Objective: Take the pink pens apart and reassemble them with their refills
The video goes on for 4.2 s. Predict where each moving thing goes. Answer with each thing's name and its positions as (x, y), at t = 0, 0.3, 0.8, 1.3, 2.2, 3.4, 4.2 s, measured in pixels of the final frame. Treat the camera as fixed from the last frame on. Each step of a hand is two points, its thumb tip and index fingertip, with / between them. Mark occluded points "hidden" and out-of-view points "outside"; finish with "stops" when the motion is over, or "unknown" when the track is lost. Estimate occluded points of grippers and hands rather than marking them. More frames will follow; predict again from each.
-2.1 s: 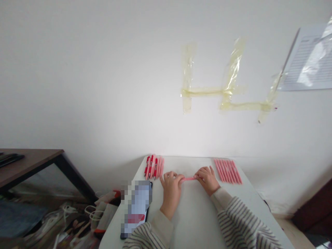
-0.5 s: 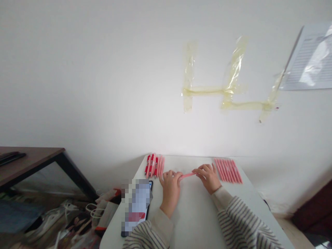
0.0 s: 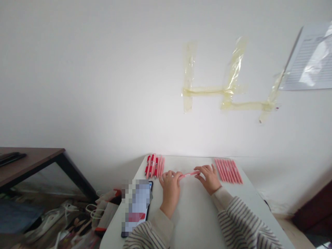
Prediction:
pink pen: (189, 174) (189, 176) (189, 175) (189, 174) (191, 174) (191, 174) (207, 174)
left hand: (179, 177)/(182, 176) (180, 177)/(183, 177) (178, 177)/(182, 176) (177, 177)/(182, 175) (180, 179)/(183, 176) (180, 177)/(183, 176) (185, 186)/(186, 178)
right hand: (197, 173)/(194, 170) (195, 174)/(195, 176) (196, 174)/(193, 173) (196, 175)/(193, 170) (197, 173)/(195, 172) (197, 173)/(198, 171) (213, 162)/(210, 162)

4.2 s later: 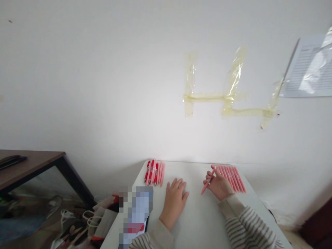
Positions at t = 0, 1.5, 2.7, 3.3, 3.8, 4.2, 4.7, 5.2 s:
pink pen: (209, 181) (209, 181) (209, 178) hidden hidden hidden (218, 175) (218, 175)
left hand: (186, 192)/(187, 184) (186, 193)/(187, 183) (186, 192)/(187, 184) (186, 192)/(187, 184) (186, 192)/(187, 184) (186, 192)/(187, 184) (168, 183)/(166, 175) (164, 181)/(164, 178)
right hand: (215, 168)/(211, 167) (217, 168)/(216, 173) (207, 170)/(206, 167) (214, 169)/(214, 165) (216, 169)/(213, 167) (216, 169)/(215, 166) (195, 186)/(192, 176) (197, 187)/(194, 177)

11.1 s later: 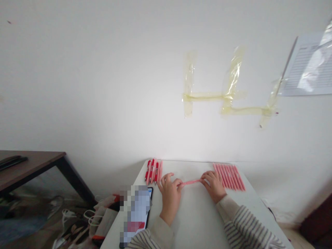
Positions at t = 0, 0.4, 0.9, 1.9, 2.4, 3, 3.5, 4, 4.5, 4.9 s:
pink pen: (191, 182) (191, 181) (191, 182) (191, 182) (190, 181) (196, 176) (200, 175) (198, 178) stops
white pen refill: hidden hidden hidden hidden hidden (186, 178) (180, 175) (177, 176) stops
left hand: (181, 185)/(182, 184) (181, 183)/(182, 183) (180, 183)/(182, 183) (180, 182)/(181, 183) (178, 181)/(179, 182) (176, 181)/(177, 181) (175, 180)/(174, 182) (174, 182)/(172, 183) stops
right hand: (200, 179)/(200, 180) (200, 180)/(199, 176) (200, 181)/(199, 179) (200, 181)/(199, 180) (201, 179)/(199, 178) (203, 176)/(203, 175) (204, 175)/(204, 175) (203, 176)/(202, 177) stops

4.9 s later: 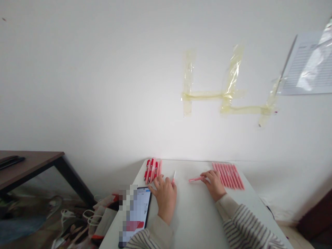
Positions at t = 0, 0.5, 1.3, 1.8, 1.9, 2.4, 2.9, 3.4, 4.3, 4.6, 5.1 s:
pink pen tip: (173, 182) (183, 185) (184, 184) (186, 185) (186, 185) (186, 186) (186, 187) (186, 187) (186, 187) (186, 187) (184, 184)
left hand: (171, 182)/(170, 183) (181, 186)/(182, 184) (183, 184)/(182, 186) (185, 188)/(186, 186) stops

